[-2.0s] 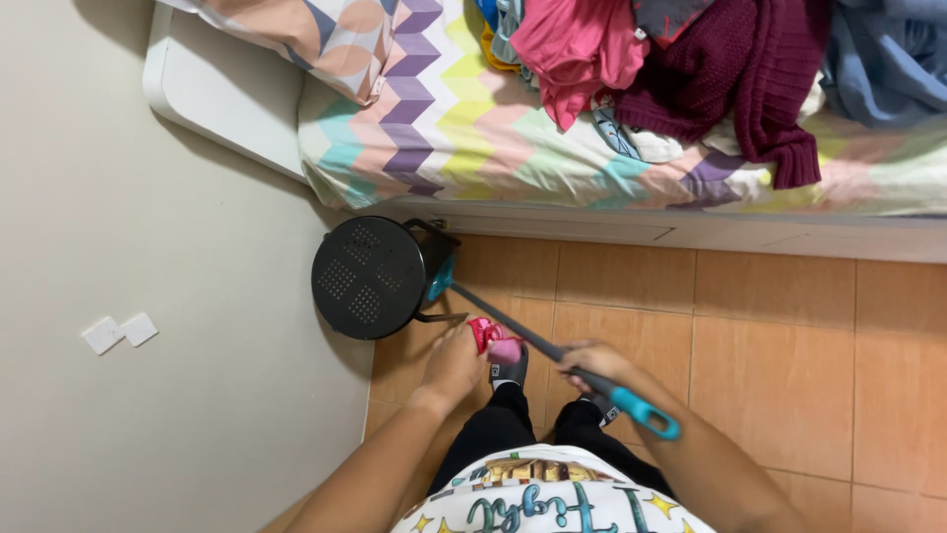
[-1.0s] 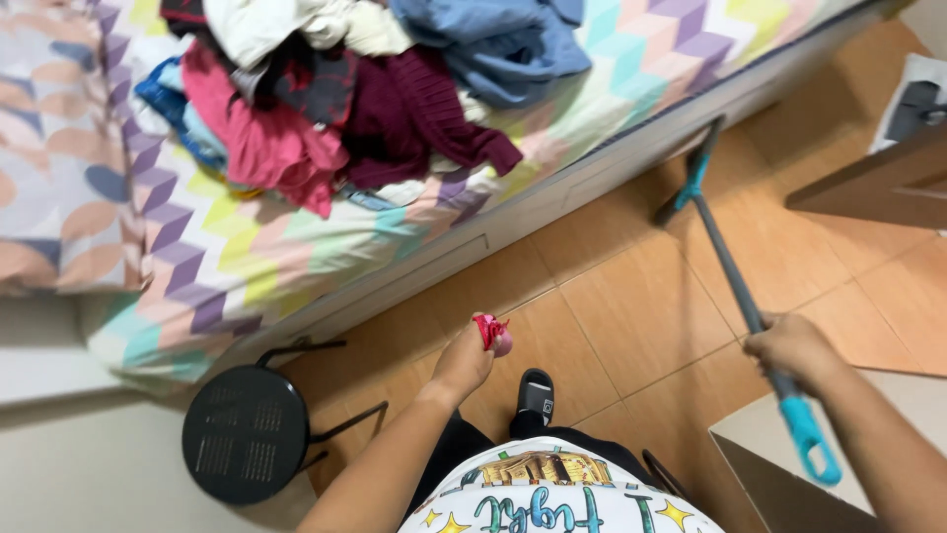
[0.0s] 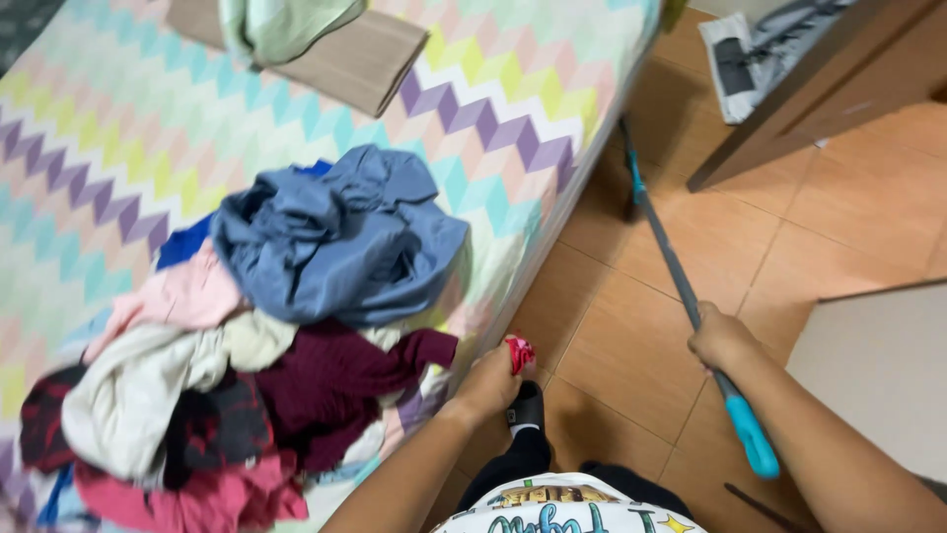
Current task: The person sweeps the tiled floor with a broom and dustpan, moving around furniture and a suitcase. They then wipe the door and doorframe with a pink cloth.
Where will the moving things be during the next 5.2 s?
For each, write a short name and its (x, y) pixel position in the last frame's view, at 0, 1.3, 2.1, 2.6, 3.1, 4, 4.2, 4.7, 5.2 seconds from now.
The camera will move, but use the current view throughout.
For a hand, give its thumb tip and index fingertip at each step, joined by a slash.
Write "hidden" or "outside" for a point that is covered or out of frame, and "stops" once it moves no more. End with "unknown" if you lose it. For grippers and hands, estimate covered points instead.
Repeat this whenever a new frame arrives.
grey and teal broom: (681, 284) (800, 271) (727, 306) (813, 241) (826, 213) (802, 178) (792, 108) outside outside
pink cloth: (519, 354) outside outside outside outside (864, 110) (728, 68) outside outside
brown door: (836, 81) outside outside outside outside outside outside outside hidden
left hand: (518, 369)/(520, 355) outside outside outside outside (921, 85)/outside (770, 36)/(790, 13) outside outside
right hand: (705, 343)/(702, 323) (802, 305)/(792, 313) (699, 372)/(724, 368) (800, 265)/(803, 260) (792, 240)/(795, 240) (791, 233)/(803, 221) (818, 175)/(810, 160) (834, 1)/outside outside

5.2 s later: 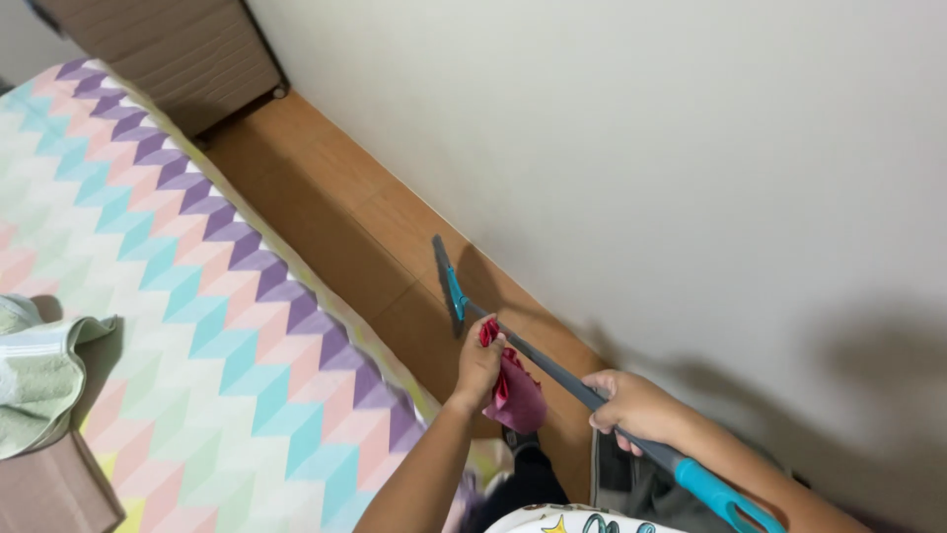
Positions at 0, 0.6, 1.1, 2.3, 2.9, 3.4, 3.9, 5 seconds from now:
grey and teal broom: (570, 382) (462, 192) (283, 55) outside outside outside outside outside
pink cloth: (512, 388) (416, 271) (305, 205) (101, 63) (51, 40) (38, 79) outside outside
left hand: (504, 340)/(499, 322) (405, 238)/(400, 230) (281, 183)/(274, 180) (66, 53)/(64, 56) (15, 37)/(13, 36) outside outside outside
right hand: (598, 430)/(582, 392) (493, 196)/(483, 190) (311, 54)/(304, 59) outside outside outside outside outside

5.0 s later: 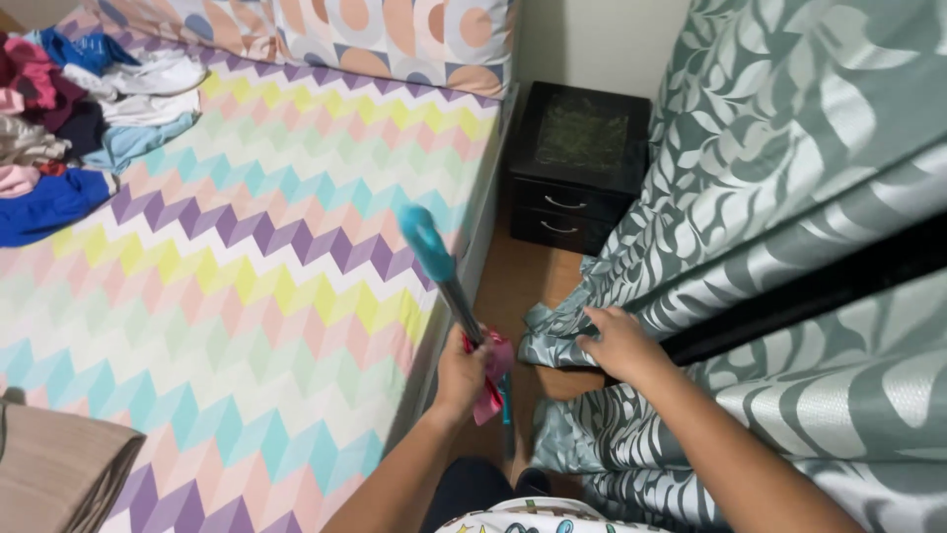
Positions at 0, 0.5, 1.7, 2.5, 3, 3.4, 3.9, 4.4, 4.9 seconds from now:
grey and teal broom: (472, 329) (455, 232) (520, 45) (491, 132) (469, 176) (471, 161) (462, 274) (470, 385) (433, 382)
pink cloth: (493, 373) (482, 264) (516, 114) (464, 201) (457, 266) (508, 180) (486, 339) (501, 435) (482, 429)
green leaf-patterned curtain: (769, 170) (727, 198) outside stops
left hand: (488, 348)/(486, 337) (481, 239)/(476, 231) (524, 76)/(516, 61) (506, 152)/(492, 154) (487, 188)/(472, 199) (486, 161)/(479, 167) (461, 280)/(458, 288) (464, 388)/(456, 388) (420, 377)/(417, 392)
right hand: (579, 341)/(588, 308) (665, 354)/(651, 340) outside (501, 107)/(492, 98) (462, 120)/(467, 127) (448, 158)/(456, 153) (469, 266)/(466, 261) (499, 321)/(484, 328) (399, 328)/(403, 319)

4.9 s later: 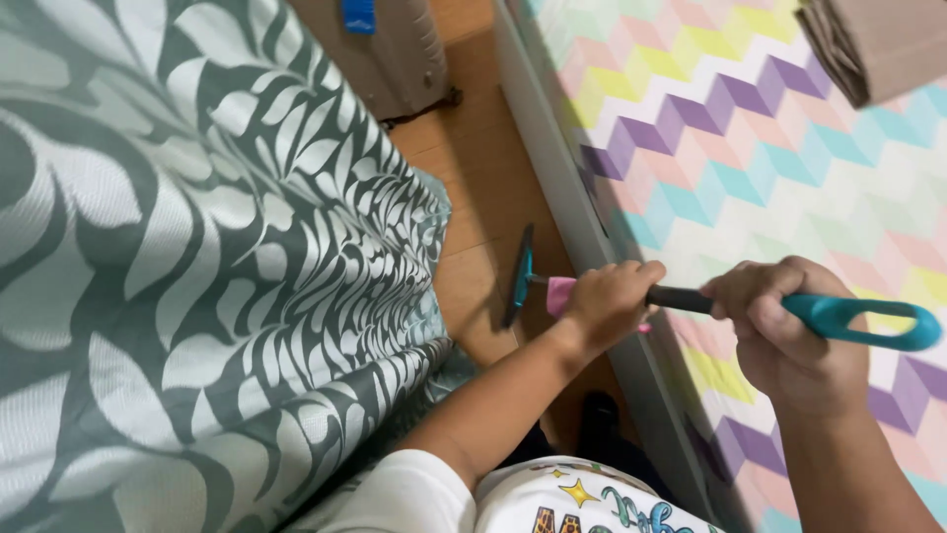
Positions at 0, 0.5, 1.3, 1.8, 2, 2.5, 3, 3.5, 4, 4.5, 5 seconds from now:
grey and teal broom: (651, 296) (635, 326) (592, 365) (606, 489) (585, 500) (564, 371) (620, 390) (588, 353) (616, 390) (612, 378) (555, 345)
pink cloth: (562, 296) (555, 375) outside outside outside outside outside (477, 464) (443, 375) (430, 292) (380, 292)
green leaf-patterned curtain: (200, 252) (200, 252) (200, 252) (200, 252) (200, 252) (200, 252) (200, 252) (395, 373) (374, 297) (352, 234) (351, 191)
left hand: (660, 300)/(651, 284) (641, 322)/(618, 316) outside/(435, 518) outside outside outside (465, 493)/(335, 520) (449, 412)/(320, 433) (403, 327)/(297, 355) (374, 237)/(290, 258) (314, 216)/(307, 227)
right hand: (762, 311)/(761, 328) (723, 288)/(709, 270) (572, 393)/(574, 384) outside outside (567, 365)/(565, 350) (600, 410)/(598, 405) (579, 366)/(578, 358) (607, 388)/(584, 372) (623, 386)/(645, 389) (563, 346)/(565, 351)

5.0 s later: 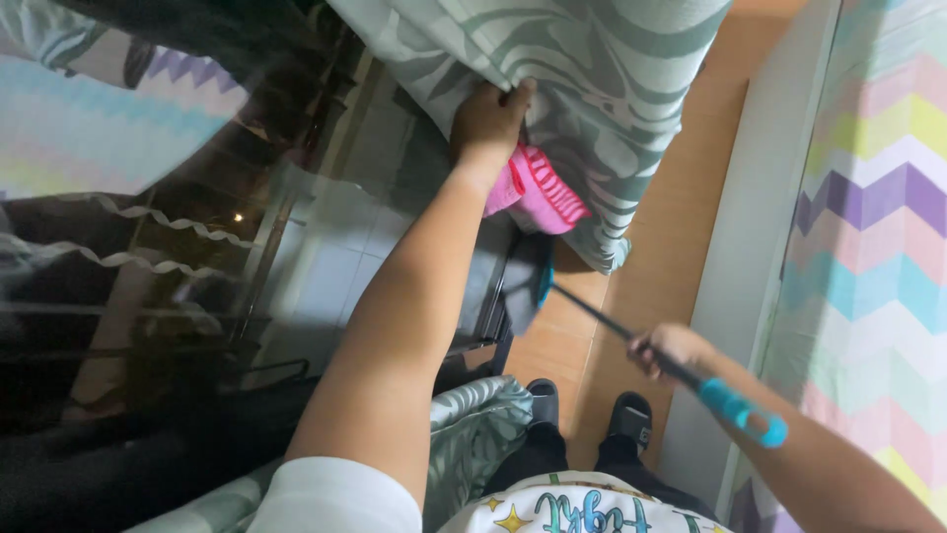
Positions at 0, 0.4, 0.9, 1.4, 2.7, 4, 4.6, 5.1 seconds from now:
grey and teal broom: (636, 343) (626, 345) (665, 307) (695, 360) hidden hidden (707, 155) (768, 143)
pink cloth: (533, 190) (494, 185) (458, 226) (446, 397) hidden (394, 378) (634, 103) (567, 34)
green leaf-patterned curtain: (570, 81) (497, 71) (400, 76) (292, 187) hidden outside (325, 6) outside
left hand: (530, 82)/(510, 92) (447, 99)/(443, 109) (411, 160)/(408, 157) (374, 358)/(379, 345) unknown
right hand: (643, 349)/(642, 354) (631, 360)/(632, 365) (657, 304)/(666, 310) (696, 370)/(692, 366) unknown

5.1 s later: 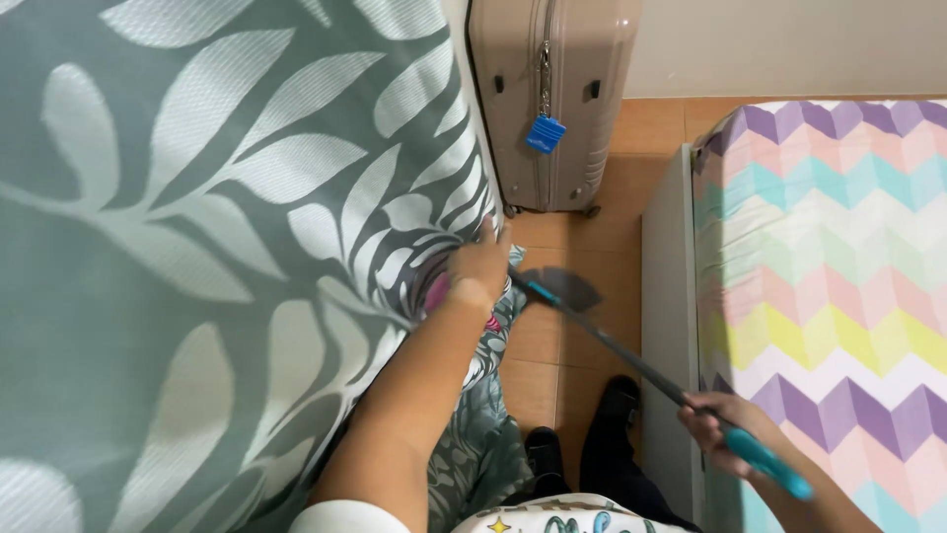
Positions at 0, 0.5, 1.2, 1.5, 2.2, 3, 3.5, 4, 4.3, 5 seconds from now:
grey and teal broom: (644, 370) (697, 332) (716, 179) (722, 123) (769, 42) (760, 9) outside (789, 15) outside outside
pink cloth: (444, 296) (540, 303) (602, 218) (574, 108) (531, 87) (530, 82) (519, 155) (483, 176) (494, 175) (486, 231)
green leaf-patterned curtain: (222, 252) (299, 203) (355, 154) stops
beige hard-shell suitcase: (547, 96) (547, 96) (547, 96) (547, 96) (541, 12) (534, 19) (546, 82) (581, 121) (598, 135) (571, 180)
left hand: (492, 258)/(509, 220) (531, 243)/(529, 239) (607, 168)/(600, 154) (577, 45)/(563, 32) outside outside (518, 66)/(506, 47) (544, 100)/(532, 82) (570, 91)/(543, 86) (549, 147)/(525, 147)
right hand: (682, 396)/(694, 414) (807, 359)/(821, 371) (728, 184)/(740, 192) (742, 117)/(749, 125) (815, 19)/(801, 50) (727, 28)/(728, 29) outside (760, 21)/(768, 19) (747, 4)/(753, 3) outside

